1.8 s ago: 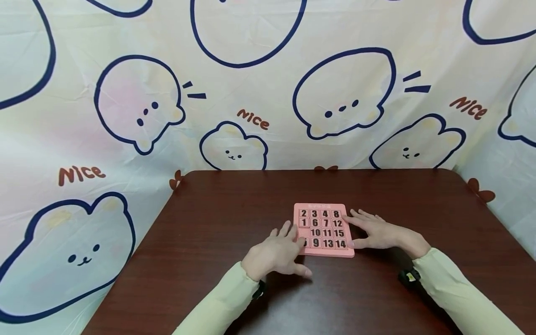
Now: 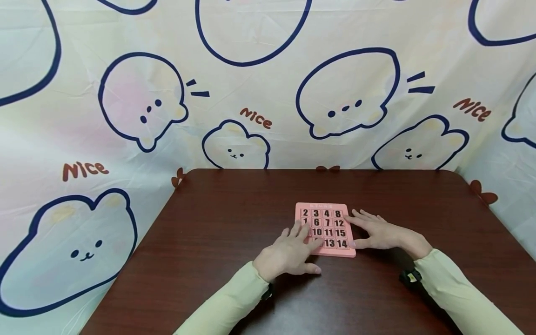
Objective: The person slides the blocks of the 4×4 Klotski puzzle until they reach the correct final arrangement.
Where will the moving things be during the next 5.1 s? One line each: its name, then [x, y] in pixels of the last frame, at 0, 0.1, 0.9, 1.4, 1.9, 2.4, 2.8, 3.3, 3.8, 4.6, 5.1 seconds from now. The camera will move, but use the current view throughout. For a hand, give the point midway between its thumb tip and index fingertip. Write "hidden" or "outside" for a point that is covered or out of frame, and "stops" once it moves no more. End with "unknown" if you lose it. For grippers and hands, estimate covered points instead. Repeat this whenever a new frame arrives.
pink number 9 tile: [317, 243] [317, 243] [307, 242] [305, 242] [305, 242] [305, 242] [305, 242] hidden hidden hidden hidden
pink number 13 tile: [330, 243] [330, 243] [330, 243] [330, 243] [329, 243] [323, 243] [317, 242] hidden hidden [317, 242] hidden
pink number 14 tile: [343, 244] [343, 244] [343, 244] [343, 244] [343, 244] [343, 244] [343, 244] [343, 244] [341, 244] [329, 243] [330, 243]
left hand: [317, 255] [318, 257] [308, 255] [306, 257] [330, 255] unknown

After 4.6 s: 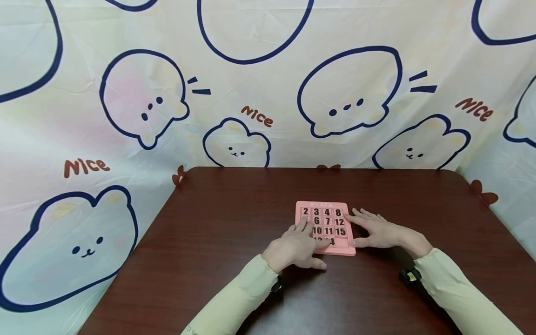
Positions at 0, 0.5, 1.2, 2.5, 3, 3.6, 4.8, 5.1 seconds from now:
pink number 15 tile: [341, 232] [341, 232] [342, 241] stops
left hand: [325, 253] [335, 243] [334, 249] unknown

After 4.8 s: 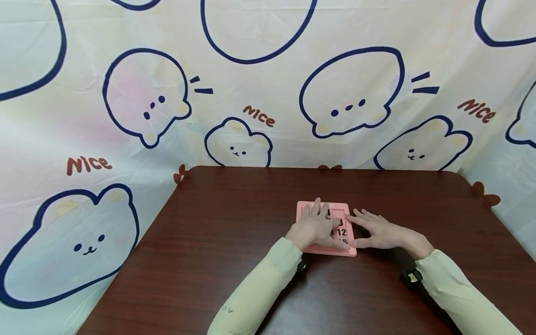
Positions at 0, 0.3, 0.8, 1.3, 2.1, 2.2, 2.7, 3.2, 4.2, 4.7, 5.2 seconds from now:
pink number 4 tile: [328, 212] [328, 212] [328, 212] [332, 214] [338, 213] stops
pink number 3 tile: [317, 212] [317, 212] [317, 212] [317, 212] [317, 212] [317, 212] [317, 212] [321, 212] [328, 213] stops
left hand: [340, 232] [338, 232] [323, 220] [334, 223] unknown

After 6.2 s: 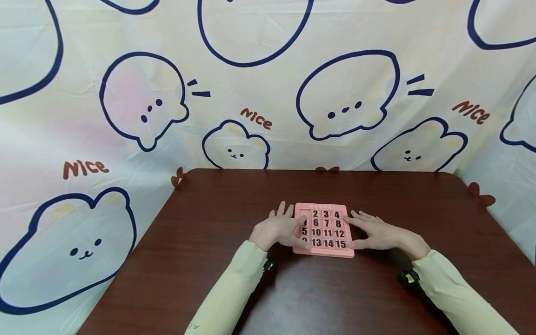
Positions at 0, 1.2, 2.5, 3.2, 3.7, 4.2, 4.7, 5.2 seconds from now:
pink number 9 tile: [304, 243] [304, 243] [304, 243] [304, 243] [304, 241] [304, 234] stops

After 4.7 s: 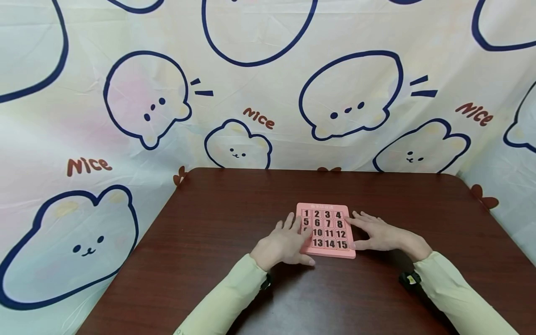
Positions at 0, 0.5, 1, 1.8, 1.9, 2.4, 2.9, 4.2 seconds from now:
pink number 14 tile: [330, 244] [330, 244] [330, 244] [330, 243] [329, 244] [318, 243] hidden hidden
left hand: [309, 245] [317, 256] [306, 255] [329, 254] [330, 257] [315, 254] [333, 251] [338, 256]

